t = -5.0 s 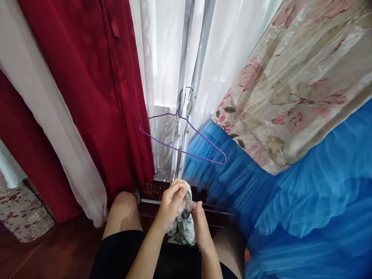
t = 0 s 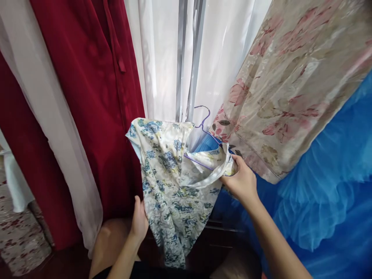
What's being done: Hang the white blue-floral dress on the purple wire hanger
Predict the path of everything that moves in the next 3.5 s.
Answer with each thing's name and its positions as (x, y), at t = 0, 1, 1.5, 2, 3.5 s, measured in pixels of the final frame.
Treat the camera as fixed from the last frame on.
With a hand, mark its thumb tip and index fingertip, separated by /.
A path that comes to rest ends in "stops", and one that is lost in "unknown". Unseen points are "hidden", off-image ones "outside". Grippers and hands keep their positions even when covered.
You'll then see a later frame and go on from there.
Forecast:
white blue-floral dress: (173, 190) (180, 198) (186, 206) (188, 195) (186, 191)
purple wire hanger: (201, 130) (189, 140) stops
left hand: (140, 198)/(153, 193) (184, 244)/(182, 228) (167, 225)/(162, 218) (193, 221)/(195, 227) (132, 163)/(131, 163)
right hand: (219, 172)/(225, 158) (190, 210)/(193, 226) (194, 214)/(198, 232) (196, 186)/(198, 196) (174, 202)/(180, 210)

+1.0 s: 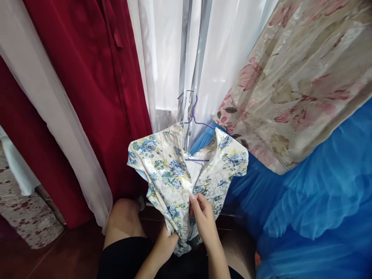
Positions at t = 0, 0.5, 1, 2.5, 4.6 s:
white blue-floral dress: (181, 186) (187, 194) (189, 184) (187, 179) (181, 213)
left hand: (184, 228)/(183, 214) (168, 210)/(163, 204) (194, 208)/(196, 213) (132, 151)/(130, 150) (142, 171)/(142, 173)
right hand: (192, 197)/(194, 213) (196, 202)/(199, 218) (199, 174)/(200, 185) (175, 190)/(181, 197) (208, 217)/(204, 209)

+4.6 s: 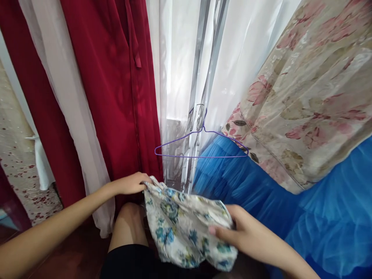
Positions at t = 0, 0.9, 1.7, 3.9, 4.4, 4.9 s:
white blue-floral dress: (186, 225) (184, 191) (185, 199) hidden hidden (181, 188)
left hand: (150, 177)/(149, 179) (153, 152)/(155, 153) (169, 141)/(175, 139) unknown
right hand: (213, 232)/(209, 223) (214, 166)/(218, 173) (215, 172)/(217, 180) unknown

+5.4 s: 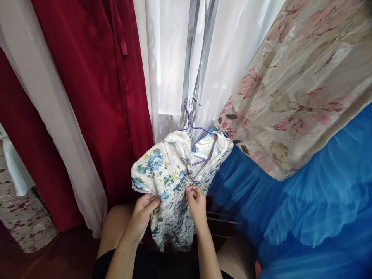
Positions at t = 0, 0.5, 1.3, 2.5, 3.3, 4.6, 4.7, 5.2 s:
white blue-floral dress: (176, 184) (177, 183) (185, 187) (186, 188) (185, 186) (187, 235) (195, 253) (191, 252)
left hand: (164, 200)/(162, 199) (175, 209)/(179, 204) (201, 218)/(206, 221) (196, 132)/(196, 134) (184, 150)/(194, 144) (196, 196)/(192, 200) (200, 218)/(202, 210) (185, 225)/(179, 238)
right hand: (188, 188)/(188, 191) (191, 210)/(192, 219) (208, 218)/(212, 236) (197, 252)/(200, 254) (188, 153)/(188, 163) (196, 222)/(190, 235) (200, 229)/(198, 244) (213, 270)/(206, 253)

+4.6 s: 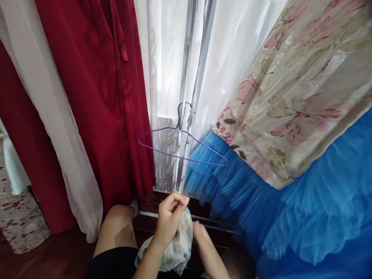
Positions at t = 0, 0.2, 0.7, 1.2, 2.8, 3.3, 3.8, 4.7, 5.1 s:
white blue-floral dress: (177, 244) (184, 264) (181, 263) (207, 224) (181, 183) (101, 226) (179, 200) (173, 197) (174, 201)
purple wire hanger: (180, 137) (180, 137) (180, 137) (180, 137) (173, 119) (117, 151) (205, 132) (192, 133) (192, 133)
left hand: (189, 202)/(185, 206) (192, 226)/(195, 217) (177, 233)/(171, 247) (179, 237)/(167, 244) (154, 128)/(151, 135) (150, 126)/(145, 153) (154, 164)/(160, 166) (162, 225)/(161, 212) (162, 222)/(157, 209)
right hand: (188, 230)/(181, 244) (190, 238)/(189, 255) outside/(197, 265) unknown

